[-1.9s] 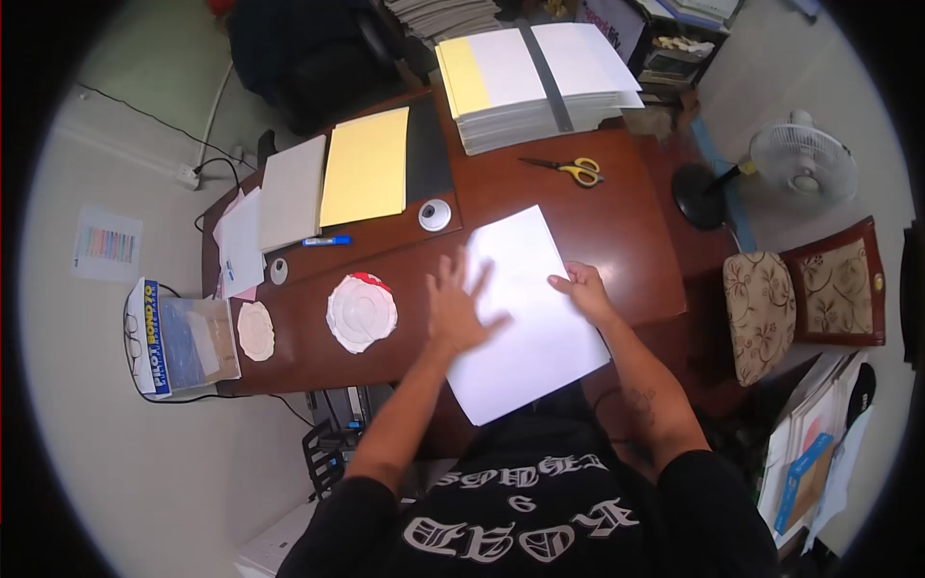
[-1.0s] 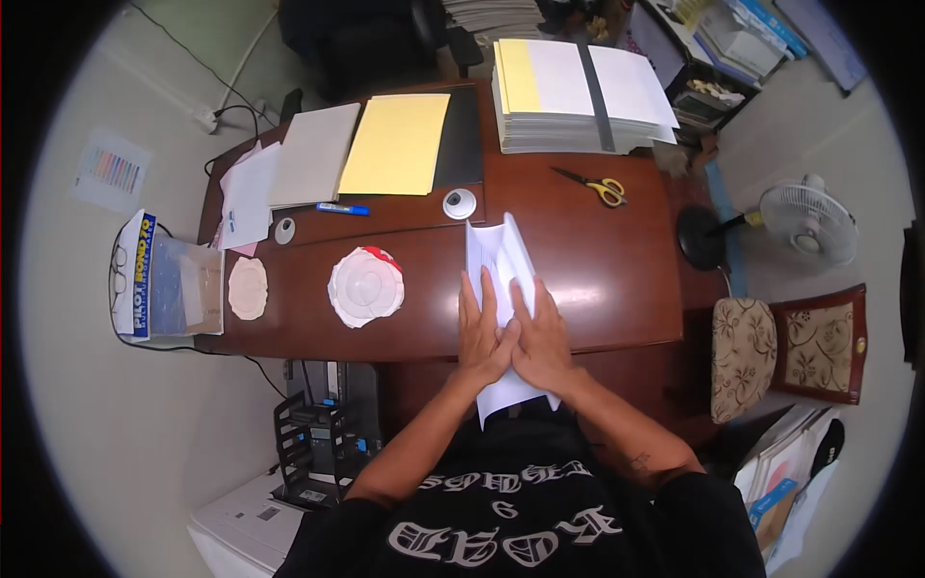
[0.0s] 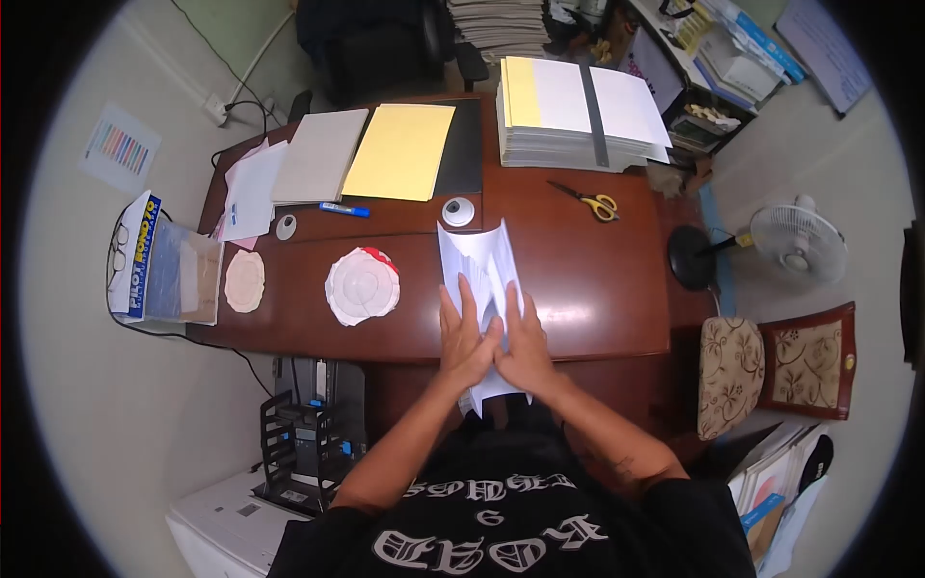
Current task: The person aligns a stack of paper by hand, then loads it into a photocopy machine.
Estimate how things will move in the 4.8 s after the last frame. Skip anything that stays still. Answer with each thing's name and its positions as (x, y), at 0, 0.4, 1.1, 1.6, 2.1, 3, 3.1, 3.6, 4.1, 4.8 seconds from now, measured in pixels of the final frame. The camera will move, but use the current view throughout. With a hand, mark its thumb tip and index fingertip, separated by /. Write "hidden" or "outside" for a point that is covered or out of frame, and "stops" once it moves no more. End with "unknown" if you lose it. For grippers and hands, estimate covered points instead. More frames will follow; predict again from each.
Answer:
stack of white paper: (484, 306) (484, 306) (512, 318) (486, 318) (493, 308) (524, 308) (530, 306) (505, 305) (518, 300) (506, 301)
left hand: (501, 322)/(458, 279) (479, 332)/(433, 288) (458, 330)/(443, 307) (455, 315)/(442, 301) (455, 316)/(443, 303) (502, 274)/(475, 221) (519, 319)/(508, 248) (396, 280)/(445, 286) (514, 319)/(463, 273) (491, 314)/(463, 266)
right hand: (488, 340)/(515, 286) (506, 336)/(535, 292) (550, 296)/(551, 285) (489, 369)/(488, 309) (539, 269)/(537, 242) (556, 294)/(555, 286) (557, 286)/(556, 278) (557, 287)/(556, 281) (557, 285)/(556, 278) (495, 328)/(529, 272)

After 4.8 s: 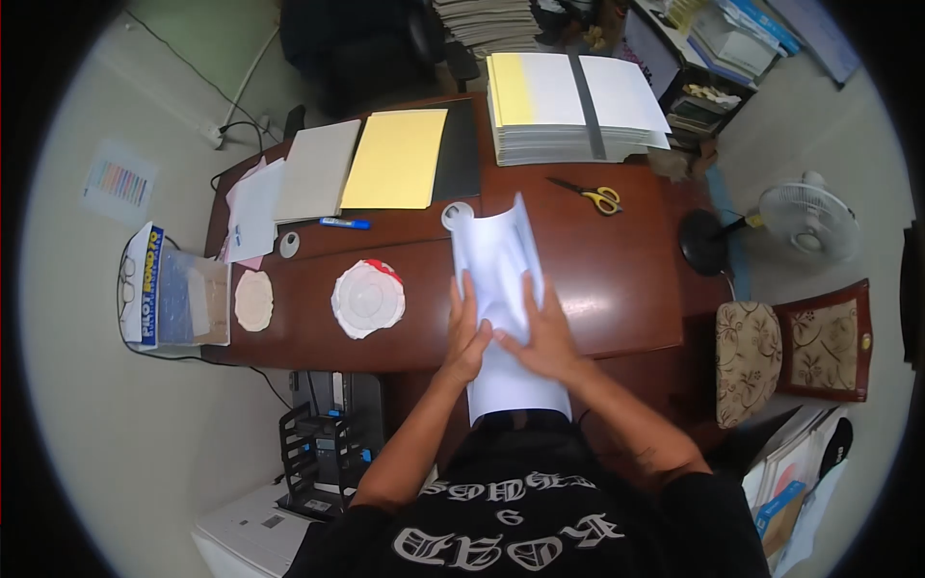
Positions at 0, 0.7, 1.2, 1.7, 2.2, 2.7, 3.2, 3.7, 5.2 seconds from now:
stack of white paper: (507, 308) (509, 310) (500, 247) (511, 273) (505, 316) (511, 330) (506, 336) (516, 346) (522, 277)
left hand: (492, 324)/(461, 275) (486, 314)/(476, 307) (447, 309)/(433, 280) (467, 307)/(447, 275) (457, 298)/(463, 302) (455, 314)/(452, 309) (453, 359)/(439, 348) (490, 350)/(476, 330) (475, 303)/(451, 278)
right hand: (499, 336)/(530, 276) (526, 303)/(525, 296) (572, 279)/(577, 257) (564, 287)/(579, 262) (558, 311)/(561, 288) (558, 348)/(559, 330) (551, 335)/(558, 321) (534, 335)/(546, 325) (573, 284)/(577, 257)

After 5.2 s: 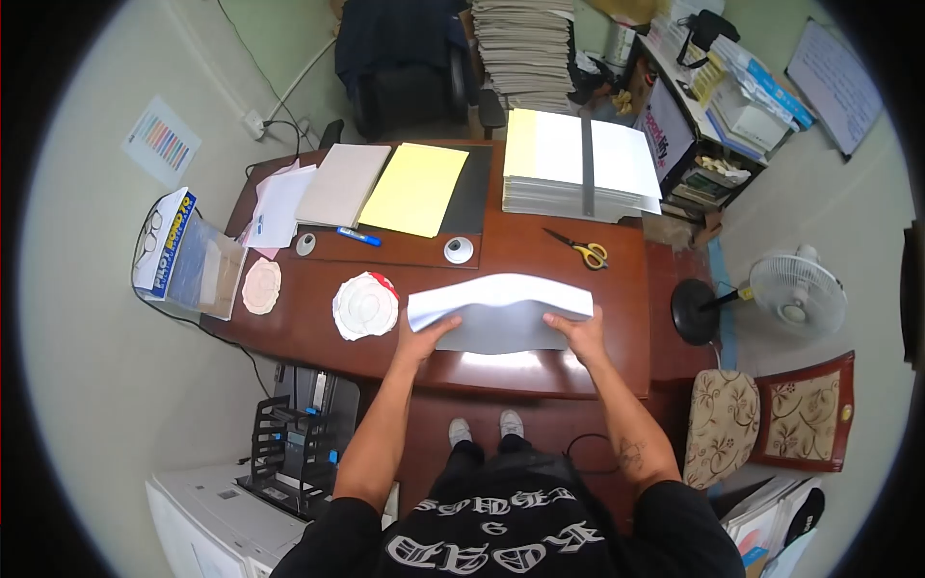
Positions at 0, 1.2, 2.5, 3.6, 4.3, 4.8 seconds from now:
stack of white paper: (502, 308) (481, 358) (492, 343) (470, 351) (511, 347) (495, 345)
left hand: (457, 324)/(441, 299) (449, 384)/(441, 373) (446, 341)/(439, 325) (443, 336)/(430, 322) (493, 318)/(498, 287) (431, 299)/(447, 297)
right hand: (545, 320)/(552, 297) (525, 372)/(525, 369) (536, 323)/(538, 314) (478, 374)/(496, 318) (534, 333)/(542, 324) (534, 330)/(543, 324)

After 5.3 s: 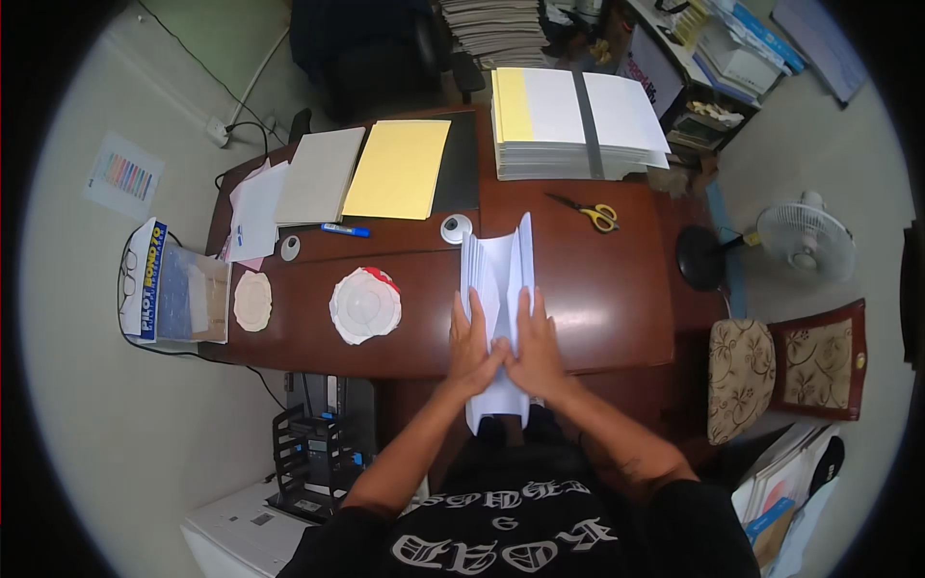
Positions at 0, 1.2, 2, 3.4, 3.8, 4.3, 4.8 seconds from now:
stack of white paper: (499, 318) (496, 325) (514, 332) (489, 317) (507, 346) (515, 344) (509, 350)
left hand: (509, 342)/(470, 292) (474, 343)/(455, 333) (485, 329)/(485, 319) (464, 351)/(456, 343) (423, 390)/(473, 386) (490, 380)/(475, 370) (477, 327)/(470, 334)
right hand: (498, 344)/(526, 296) (489, 327)/(526, 277) (532, 306)/(538, 301) (544, 286)/(564, 255) (538, 382)/(533, 378) (551, 352)/(560, 334) (548, 342)/(552, 315)

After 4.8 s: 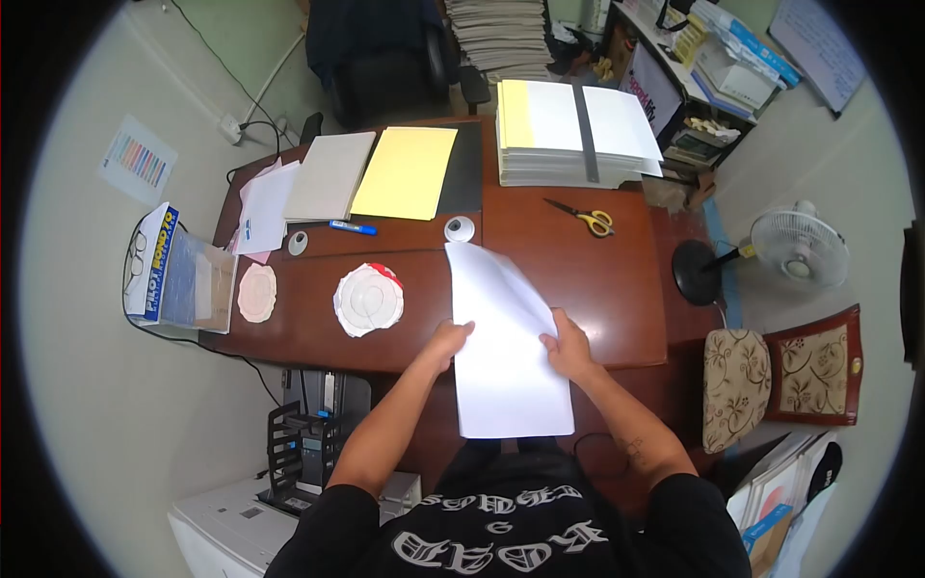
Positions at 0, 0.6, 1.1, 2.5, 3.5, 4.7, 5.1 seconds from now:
stack of white paper: (507, 344) (514, 326) (511, 310) (499, 332) (498, 236) (494, 345) (508, 342)
left hand: (477, 321)/(469, 329) (482, 317)/(465, 298) (516, 328)/(505, 290) (471, 336)/(460, 323) (470, 301)/(460, 281) (471, 326)/(467, 329) (481, 336)/(475, 331)
right hand: (544, 337)/(549, 311) (540, 309)/(550, 289) (509, 327)/(531, 281) (532, 331)/(547, 322) (553, 294)/(556, 270) (529, 348)/(539, 316) (538, 350)/(536, 350)

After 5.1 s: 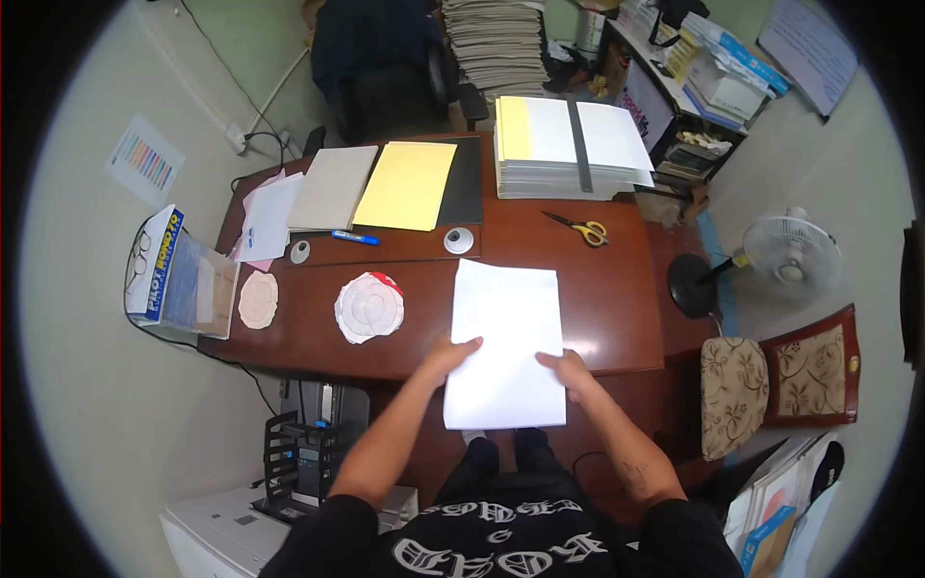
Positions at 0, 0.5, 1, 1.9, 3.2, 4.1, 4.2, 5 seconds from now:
stack of white paper: (506, 347) (497, 353) (497, 370) (499, 340) (494, 282) (508, 351) (506, 358) (519, 289)
left hand: (480, 341)/(474, 337) (464, 380)/(446, 367) (462, 378)/(447, 369) (456, 354)/(460, 348) (447, 296)/(445, 286) (463, 384)/(474, 372) (461, 390)/(473, 381) (490, 307)/(477, 285)
right hand: (536, 354)/(533, 355) (521, 375)/(532, 364) (526, 378)/(540, 372) (533, 361)/(533, 345) (528, 280)/(535, 262) (594, 371)/(578, 388) (581, 368)/(550, 384) (547, 323)/(559, 294)

